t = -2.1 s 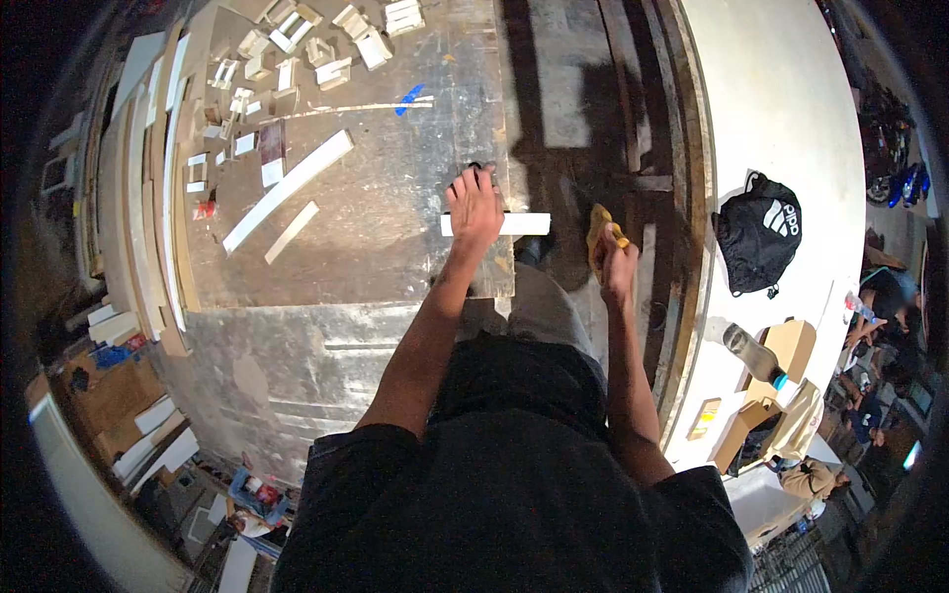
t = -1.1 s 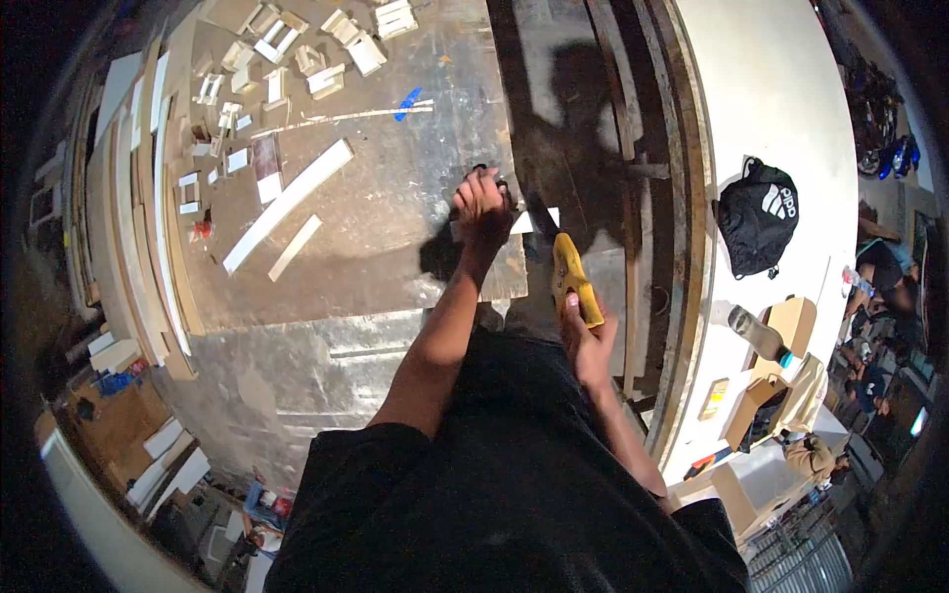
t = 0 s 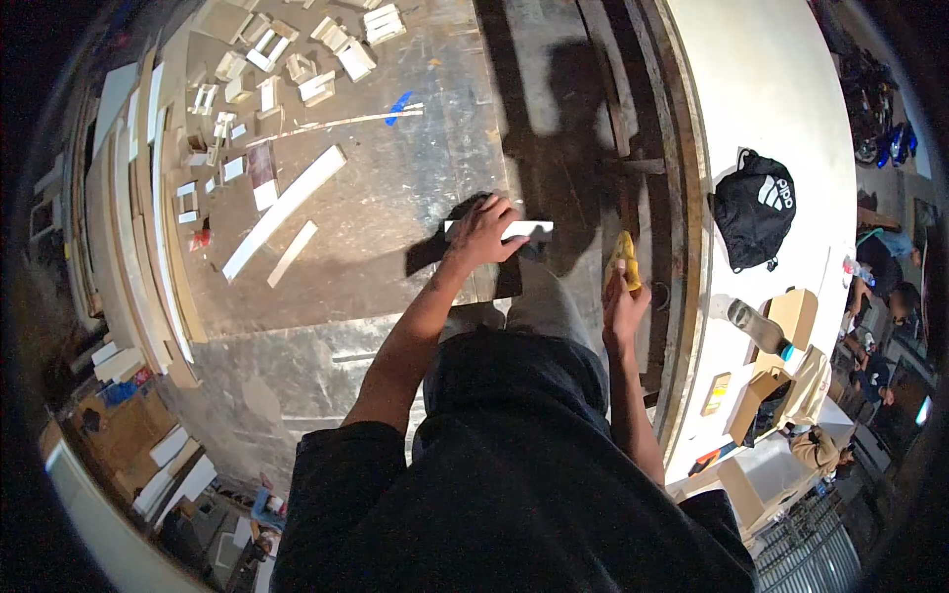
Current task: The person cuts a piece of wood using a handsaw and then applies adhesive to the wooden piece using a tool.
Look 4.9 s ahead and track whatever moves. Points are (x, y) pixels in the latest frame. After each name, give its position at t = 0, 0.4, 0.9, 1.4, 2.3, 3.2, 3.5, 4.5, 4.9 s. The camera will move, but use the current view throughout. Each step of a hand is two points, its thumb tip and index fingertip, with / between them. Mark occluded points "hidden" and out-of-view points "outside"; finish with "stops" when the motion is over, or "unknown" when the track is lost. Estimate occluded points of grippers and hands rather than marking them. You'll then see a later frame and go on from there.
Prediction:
yellow-handled handsaw: (626, 249) (586, 232) (562, 206) (566, 206) (559, 199) (560, 199) (567, 182) (568, 178) (574, 179)
short white wooden strip: (500, 230) (494, 219) (497, 219) (502, 222) (499, 226) (516, 225) stops
left hand: (525, 239)/(517, 218) (498, 203)/(484, 206) (476, 222)/(477, 229) (502, 187)/(496, 189) (516, 222)/(493, 218) (489, 173)/(480, 168) (493, 191)/(492, 172) (488, 182)/(485, 168) (490, 174)/(486, 165)
right hand: (622, 261)/(615, 278) (584, 249)/(581, 258) (547, 222)/(555, 222) (549, 218)/(558, 217) (541, 216)/(556, 215) (557, 227)/(568, 218) (565, 216)/(576, 208) (559, 212)/(577, 203) (564, 205)/(578, 199)

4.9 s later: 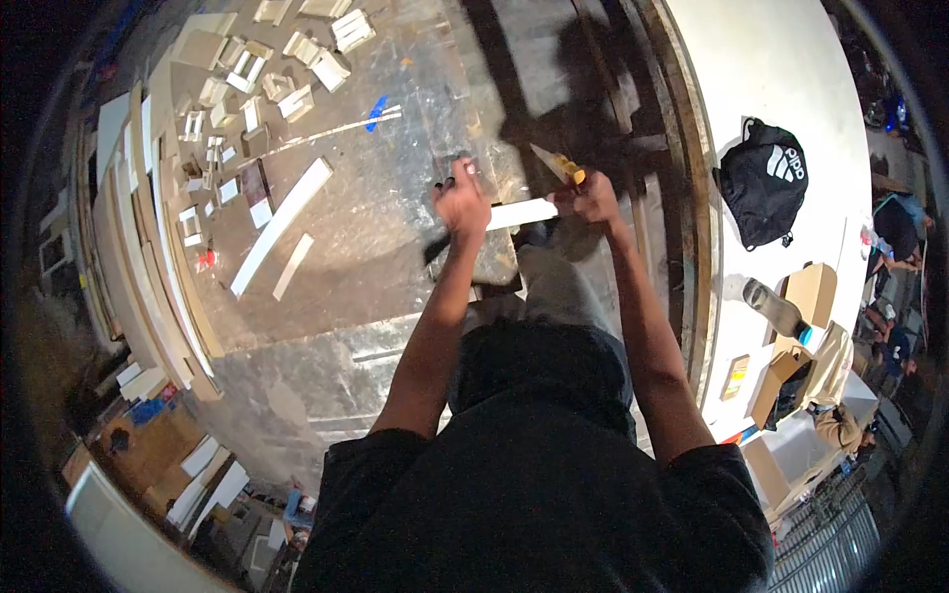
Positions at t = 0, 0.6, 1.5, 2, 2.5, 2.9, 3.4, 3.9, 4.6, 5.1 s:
yellow-handled handsaw: (564, 166) (609, 221) (515, 248) (509, 217) (501, 212) (519, 219) (514, 227) (521, 234) (527, 266) (528, 265)
left hand: (472, 171)/(467, 162) (457, 168)/(452, 161) (471, 172)/(463, 162) (483, 173)/(468, 160) (474, 177)/(467, 162) (481, 182)/(471, 164) (480, 178)/(469, 158) (469, 173)/(463, 138) stops
right hand: (555, 195)/(569, 187) (620, 242)/(605, 255) (508, 281)/(516, 305) (501, 261)/(508, 278) (491, 257)/(503, 263) (518, 259)/(522, 267) (510, 262)/(522, 277) (521, 271)/(538, 275) (518, 319)/(540, 317) (522, 310)/(538, 313)

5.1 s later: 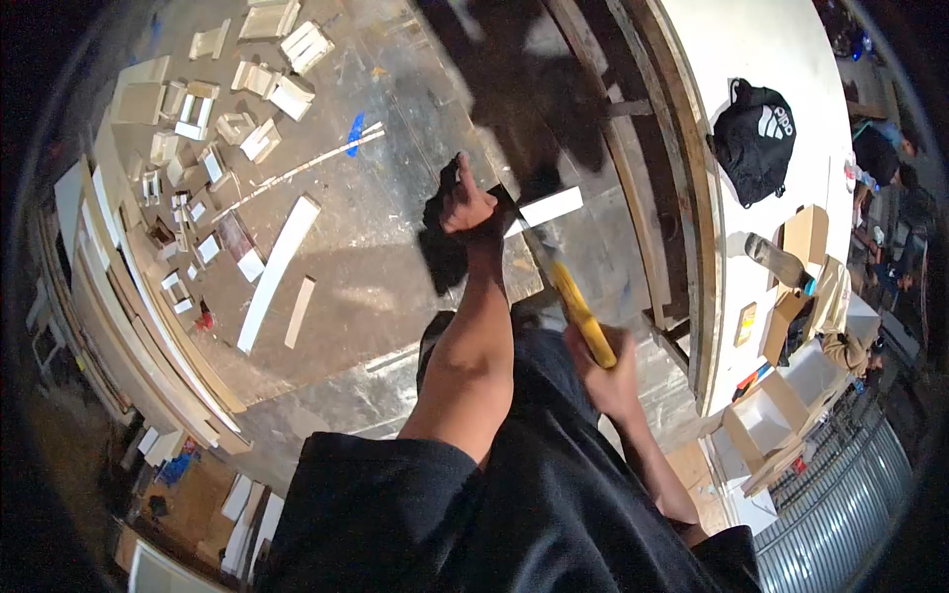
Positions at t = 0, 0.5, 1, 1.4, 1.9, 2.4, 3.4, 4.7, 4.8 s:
yellow-handled handsaw: (565, 285) (546, 252) (574, 257) (566, 276) (557, 268) (557, 276) (547, 257) (555, 260) (547, 249)
left hand: (472, 184)/(460, 150) (480, 189)/(463, 153) (482, 189)/(461, 152) (490, 199)/(463, 155) (476, 191)/(457, 154) (479, 195)/(458, 155) (477, 199)/(461, 159) (474, 192)/(459, 155) (479, 191)/(461, 152)
right hand: (569, 333)/(582, 329) (552, 295)/(559, 305) (578, 296)/(602, 301) (584, 323)/(581, 329) (585, 310)/(576, 324) (584, 316)/(574, 324) (560, 296)/(561, 308) (571, 291)/(575, 298) (568, 285)/(581, 285)

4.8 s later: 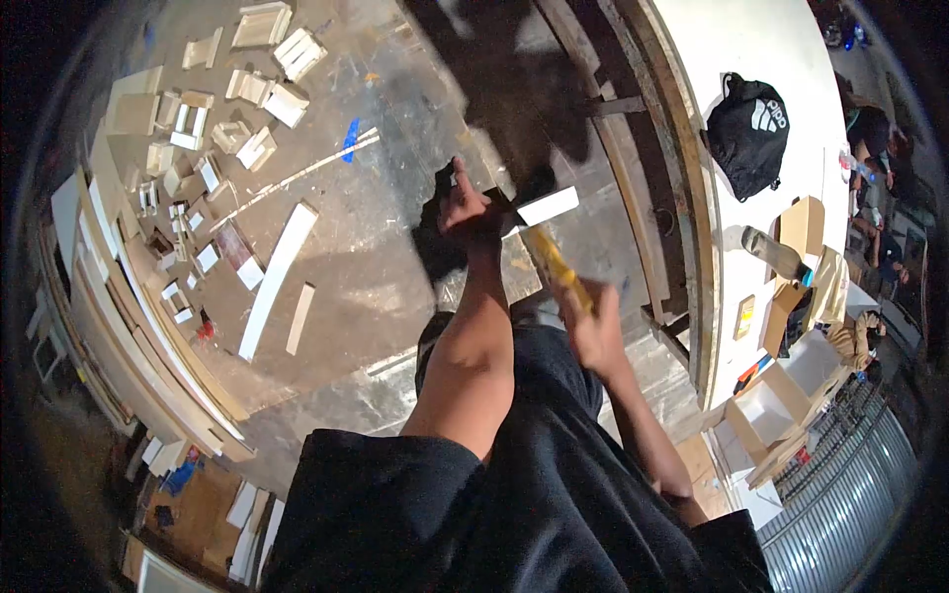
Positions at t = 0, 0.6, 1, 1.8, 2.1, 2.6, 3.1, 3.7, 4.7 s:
yellow-handled handsaw: (544, 249) (566, 300) (566, 303) (550, 318) (566, 310) (570, 284) (579, 305) (575, 309) (566, 296)
right hand: (566, 284)/(579, 283) (581, 341)/(584, 343) (585, 354)/(589, 364) (550, 400)/(559, 378) (565, 386)/(578, 372) (569, 327)/(576, 334) (589, 348)/(597, 369) (568, 360)/(581, 368) (563, 339)/(572, 348)

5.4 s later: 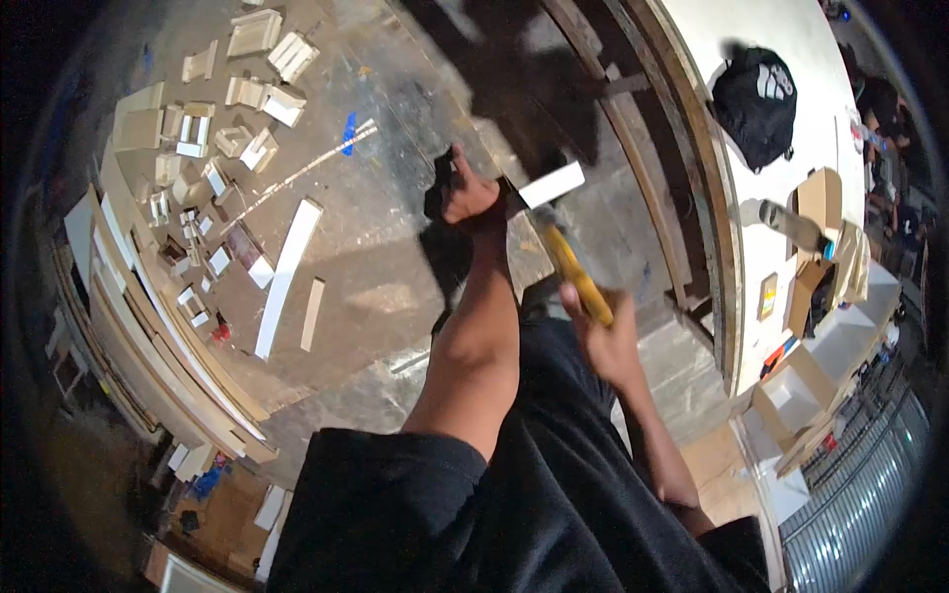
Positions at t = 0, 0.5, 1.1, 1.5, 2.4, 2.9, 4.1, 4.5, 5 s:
yellow-handled handsaw: (560, 252) (575, 288) (574, 285) (580, 281) (626, 330) (589, 158) (621, 164) (567, 240) (562, 247)
right hand: (561, 300)/(576, 327) (574, 328)/(584, 346) (575, 330)/(584, 351) (580, 326)/(587, 346) (640, 402)/(647, 406) (569, 166)/(579, 178) (614, 176)/(615, 198) (582, 293)/(579, 299) (571, 299)/(578, 319)

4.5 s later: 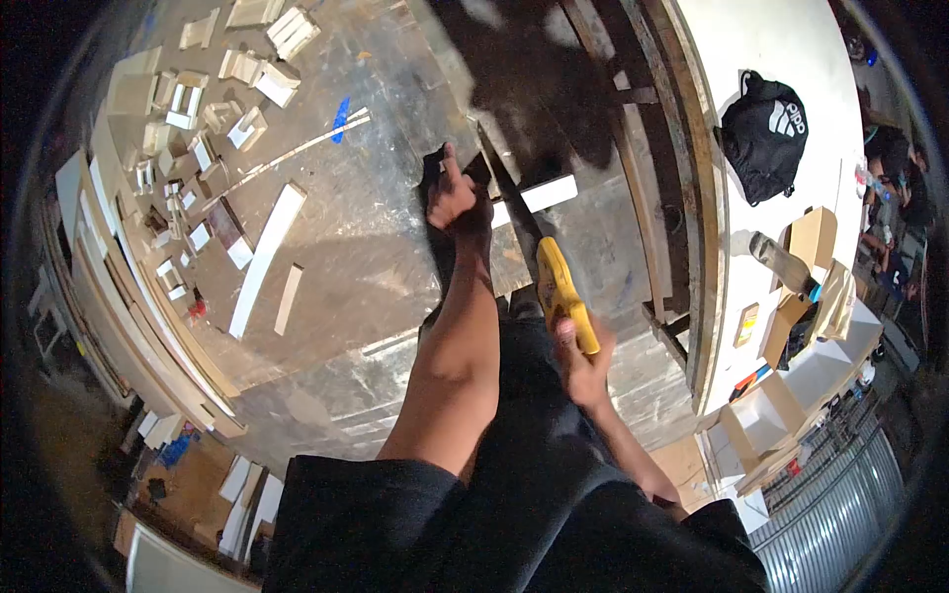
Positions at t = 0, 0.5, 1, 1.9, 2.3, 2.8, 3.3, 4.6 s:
yellow-handled handsaw: (550, 264) (544, 273) (540, 274) (556, 307) (555, 304) (560, 308) (563, 310) (544, 165)
right hand: (559, 322)/(556, 323) (547, 328)/(552, 346) (537, 321)/(549, 338) (554, 360)/(568, 379) (554, 358)/(564, 374) (555, 354)/(566, 375) (563, 368)/(578, 391) (565, 185)/(569, 195)

